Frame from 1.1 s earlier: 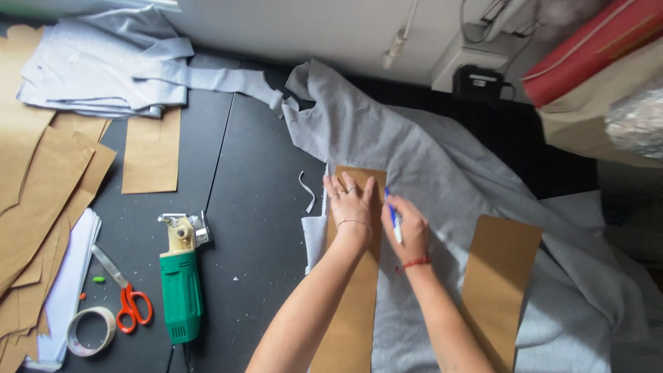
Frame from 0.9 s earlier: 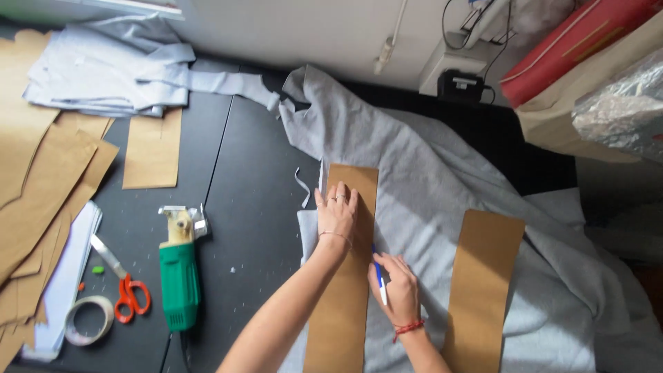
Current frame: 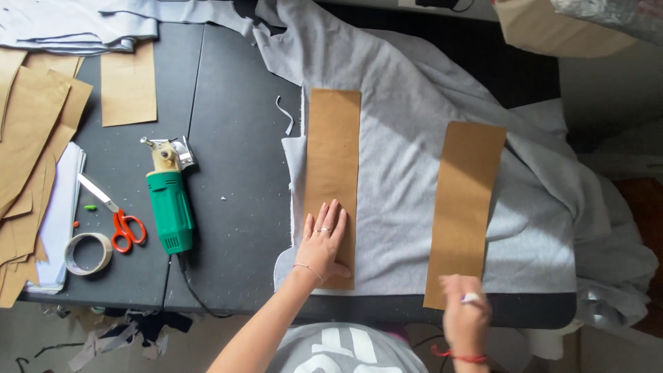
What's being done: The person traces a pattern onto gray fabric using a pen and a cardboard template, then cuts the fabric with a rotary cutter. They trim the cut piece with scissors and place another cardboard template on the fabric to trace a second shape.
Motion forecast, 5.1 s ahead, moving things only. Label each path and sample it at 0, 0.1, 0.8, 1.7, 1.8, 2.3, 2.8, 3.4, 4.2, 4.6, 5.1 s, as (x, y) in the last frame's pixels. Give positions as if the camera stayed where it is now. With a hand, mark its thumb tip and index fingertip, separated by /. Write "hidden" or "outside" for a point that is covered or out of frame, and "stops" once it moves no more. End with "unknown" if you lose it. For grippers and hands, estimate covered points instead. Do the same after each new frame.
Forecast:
blue and white pen: (469, 298) (491, 277) (417, 251) (408, 243) (408, 244) (413, 243) (498, 290) (498, 302) (452, 132) (402, 95) (436, 115)
cardboard template with rounded corners: (463, 212) (464, 216) (386, 214) (385, 197) stops
left hand: (349, 277)/(344, 213) (350, 276)/(345, 213) (348, 279)/(346, 213) (351, 280)/(352, 213) (353, 279)/(353, 213) (369, 272)/(384, 223) (369, 270)/(382, 222) (369, 270)/(384, 221) (397, 192)/(397, 130) stops
right hand: (449, 285)/(442, 292) (482, 282)/(487, 276) (406, 250)/(422, 234) (400, 246)/(411, 230) (400, 248)/(411, 231) (400, 252)/(415, 239) (481, 288)/(482, 296) (483, 311)/(491, 310) (439, 131)/(436, 131) (393, 99)/(392, 98) (427, 113)/(426, 106)

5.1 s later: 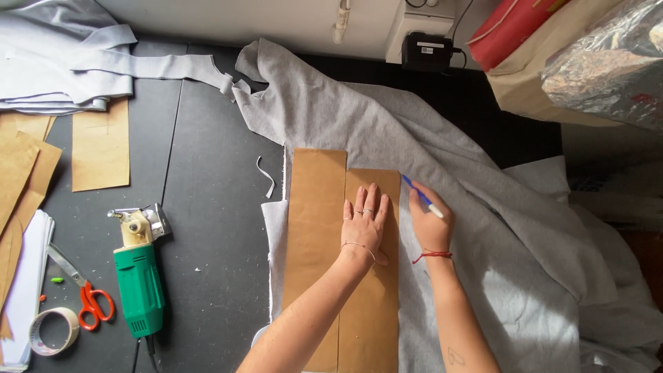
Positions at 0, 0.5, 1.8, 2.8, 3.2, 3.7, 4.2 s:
blue and white pen: (423, 197) (413, 323) (472, 357) hidden hidden hidden hidden
long folded cardboard template: (314, 254) (314, 254) (314, 254) (319, 261) (307, 267) (297, 284) (279, 284)
cardboard template with rounded corners: (371, 271) (371, 271) (390, 281) (471, 313) stops
left hand: (382, 266)/(385, 197) (379, 273)/(391, 264) (340, 314)/(305, 285) (322, 335)/(296, 298) (318, 356)/(281, 301) (227, 357)/(229, 315) (226, 341)/(226, 311)
right hand: (414, 190)/(413, 182) (405, 313)/(406, 301) (408, 331)/(412, 324) (344, 304)/(341, 295) (320, 304)/(321, 297) (331, 308)/(337, 291) (314, 315)/(316, 294)

